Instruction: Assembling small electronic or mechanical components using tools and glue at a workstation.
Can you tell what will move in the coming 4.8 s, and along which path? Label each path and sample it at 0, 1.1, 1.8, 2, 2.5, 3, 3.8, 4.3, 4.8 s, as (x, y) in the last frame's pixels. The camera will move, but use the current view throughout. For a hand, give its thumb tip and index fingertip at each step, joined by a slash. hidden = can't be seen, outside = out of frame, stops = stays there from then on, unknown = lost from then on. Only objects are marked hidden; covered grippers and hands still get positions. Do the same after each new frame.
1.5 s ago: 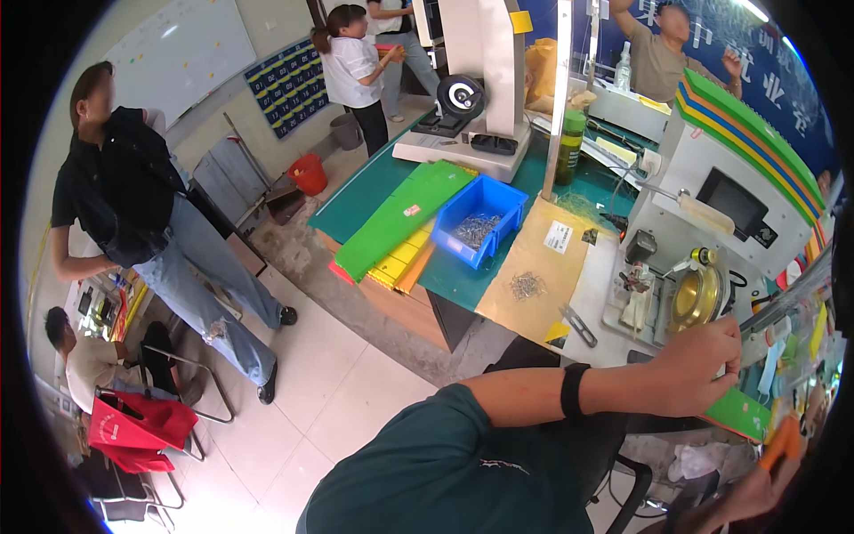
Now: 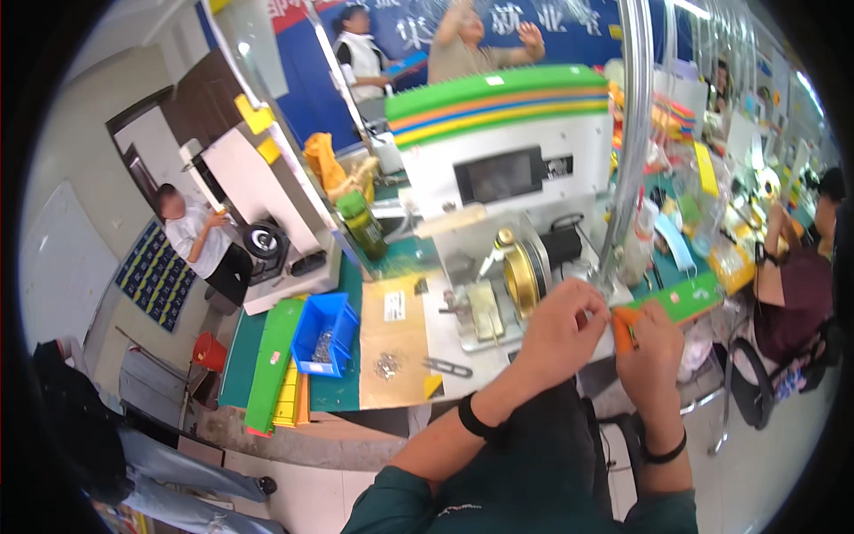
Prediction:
thin fishing line with hook: (611, 312) (647, 323) (701, 306) (703, 303) (702, 305) hidden hidden hidden hidden
left hand: (605, 315)/(601, 313) (639, 319)/(642, 318) (688, 322)/(698, 296) (683, 318)/(700, 296) (681, 316)/(701, 300) (683, 332)/(695, 309) (394, 362)/(391, 358) (405, 356)/(404, 351) (402, 355)/(402, 352)
right hand: (621, 326)/(624, 316) (659, 326)/(650, 328) (708, 317)/(705, 313) (705, 313)/(704, 307) (701, 314)/(699, 310) (733, 335)/(746, 330) (421, 370)/(418, 359) (424, 369)/(422, 359) (426, 374)/(428, 371)

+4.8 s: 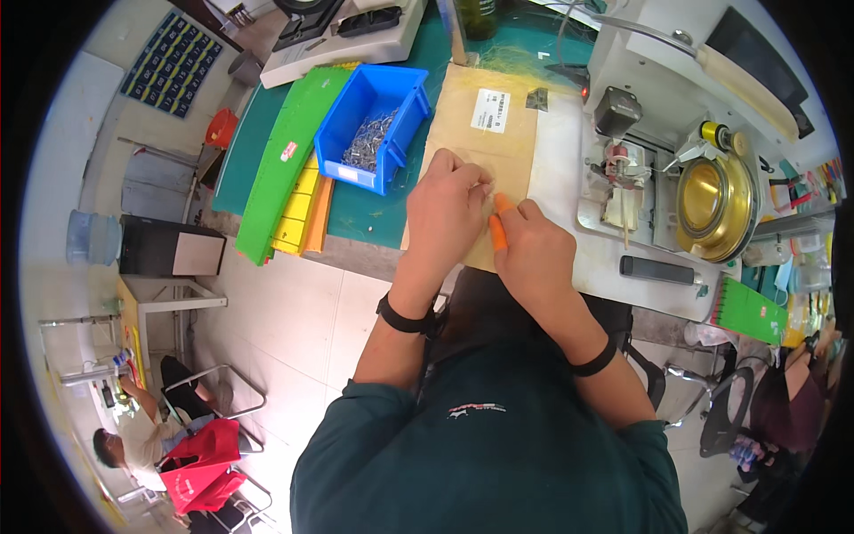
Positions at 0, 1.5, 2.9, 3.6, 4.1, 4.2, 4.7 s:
small metal fishing hook: (490, 192) (623, 118) (589, 163) stops
left hand: (482, 189)/(482, 185) (622, 121)/(607, 119) (585, 148)/(575, 182) (589, 147)/(577, 184) (590, 148)/(577, 185) (590, 147)/(577, 186) (584, 152)/(581, 188)
right hand: (504, 226)/(507, 223) (652, 169)/(642, 170) (646, 186)/(639, 184) (643, 187)/(638, 187) (649, 168)/(641, 170) (648, 167)/(640, 169) (642, 166)/(636, 165)

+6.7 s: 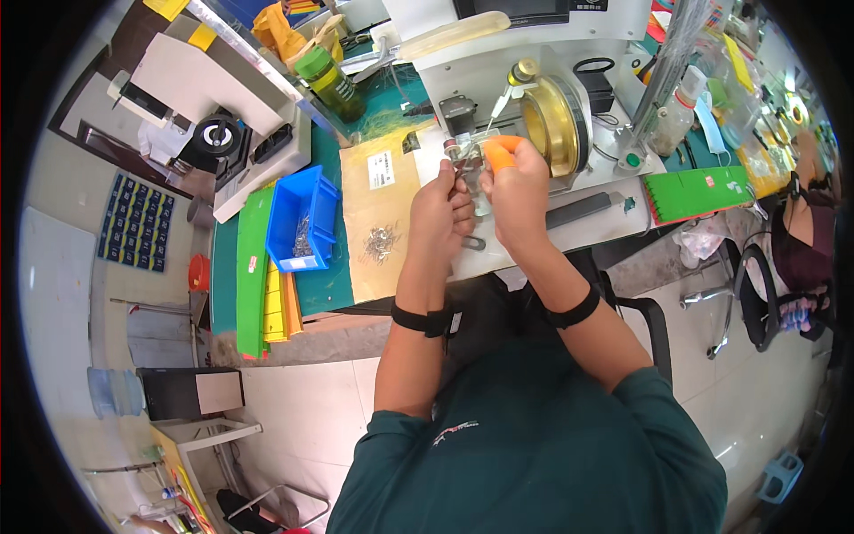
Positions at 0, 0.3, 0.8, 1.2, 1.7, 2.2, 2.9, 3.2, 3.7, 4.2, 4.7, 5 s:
thin clear fishing line: hidden hidden hidden hidden hidden (666, 38) (639, 62) (623, 166) (532, 258) (578, 192) (578, 153) (581, 148)
left hand: (442, 162)/(459, 188) (447, 164)/(458, 187) (444, 160)/(453, 189) (448, 157)/(459, 182) (449, 182)/(470, 208) (619, 131)/(609, 128) (612, 91)/(617, 108) (611, 169)/(608, 177) (536, 264)/(536, 270) (548, 187)/(550, 200) (529, 160)/(532, 177) (520, 154)/(525, 173)
right hand: (491, 148)/(488, 146) (487, 144)/(486, 142) (487, 152)/(486, 150) (497, 157)/(498, 156) (661, 116)/(691, 104) (687, 49)/(672, 39) (683, 60)/(661, 34) (721, 70)/(718, 50) (557, 270)/(552, 243) (619, 195)/(621, 171) (627, 155)/(628, 152) (647, 155)/(645, 145)

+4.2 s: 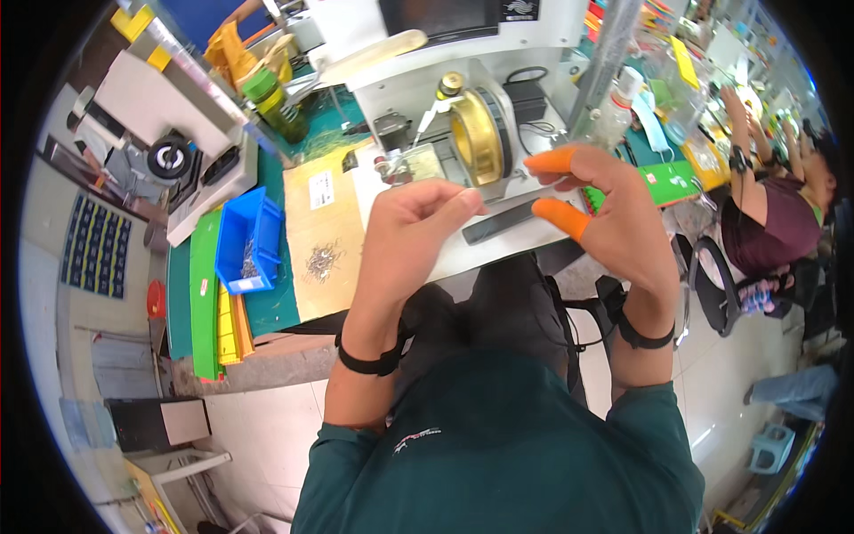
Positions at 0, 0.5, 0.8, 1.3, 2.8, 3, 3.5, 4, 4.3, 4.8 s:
thin clear fishing line: (500, 198) (499, 160) (502, 155) (462, 158) (483, 135) (480, 134) (468, 136) (502, 131) (508, 151) (505, 142)
left hand: (469, 196)/(474, 209) (449, 172)/(455, 188) (440, 167)/(448, 185) (427, 158)/(436, 180) (450, 154)/(437, 129) (451, 149)/(440, 130) (410, 151)/(403, 150) (392, 142)/(395, 146) (420, 173)/(419, 181) (407, 164)/(409, 172)
right hand: (540, 197)/(541, 173) (550, 157)/(552, 154) (571, 156)/(570, 146) (499, 151)/(500, 147) (509, 125)/(503, 123) (499, 122)/(490, 120) (540, 131)/(534, 131) (602, 115)/(601, 115) (598, 124)/(592, 121) (606, 114)/(609, 111)

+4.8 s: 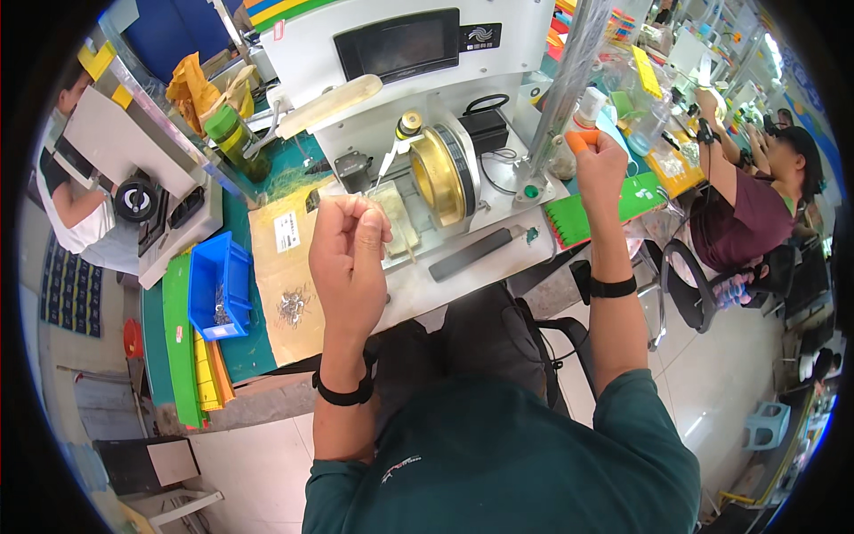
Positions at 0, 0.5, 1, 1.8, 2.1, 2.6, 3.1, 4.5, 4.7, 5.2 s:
thin clear fishing line: (470, 176) (467, 189) (403, 187) (360, 208) hidden hidden hidden hidden hidden hidden
left hand: (372, 210)/(374, 218) (374, 231)/(377, 240) (323, 201)/(324, 207) (340, 221)/(340, 224) (325, 201)/(313, 193) (367, 186)/(373, 176) (361, 179)/(358, 181) (377, 192)/(381, 187) (377, 195)/(372, 197) (371, 236)/(370, 235)
right hand: (571, 137)/(574, 133) (571, 154)/(561, 142) (578, 141)/(571, 137) (548, 176)/(559, 161) (380, 223)/(381, 207) (379, 192)/(376, 192) (390, 221)/(392, 210) (378, 182)/(371, 182) (377, 190)/(376, 186) (414, 273)/(418, 249)

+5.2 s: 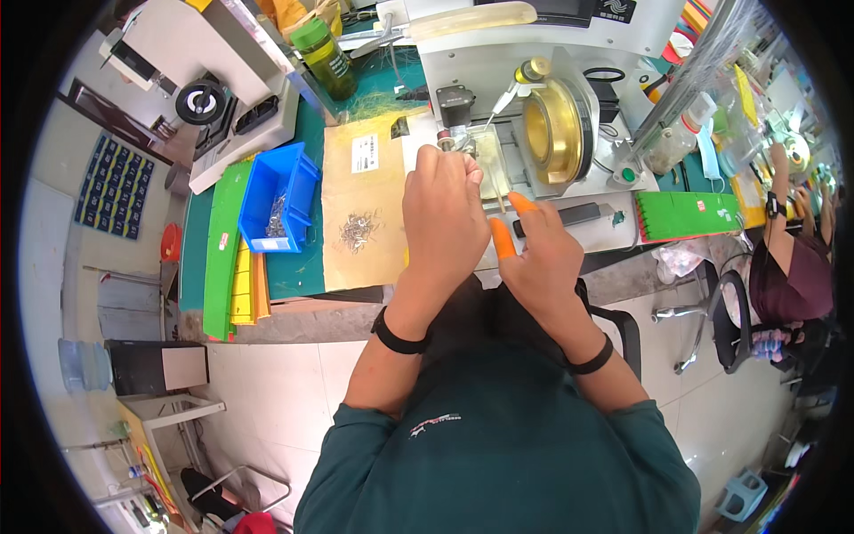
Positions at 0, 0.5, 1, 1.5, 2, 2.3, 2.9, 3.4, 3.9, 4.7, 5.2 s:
small white-tipped applicator stick: (496, 190) (500, 187) (508, 162) (502, 170) (496, 183) (493, 191) (493, 191) hidden hidden hidden hidden
brown wooden drawer: hidden hidden hidden hidden hidden hidden hidden hidden (751, 299) (717, 266) (707, 246)
left hand: (470, 174)/(470, 173) (479, 176)/(477, 174) (487, 174)/(483, 175) (486, 177)/(481, 176) (480, 176)/(476, 176) (466, 160)/(462, 161) (434, 150)/(432, 149) (429, 159)/(424, 152) (400, 232)/(396, 232) (604, 365)/(627, 336) (623, 381)/(626, 337)
right hand: (503, 225)/(514, 201) (508, 202)/(513, 201) (517, 204)/(526, 193) (520, 206)/(524, 203) (486, 228)/(495, 214) (458, 265)/(468, 254) (457, 278)/(463, 258) (476, 295)/(487, 271) (627, 300)/(643, 299) (659, 263)/(659, 253) (658, 200)/(660, 189)

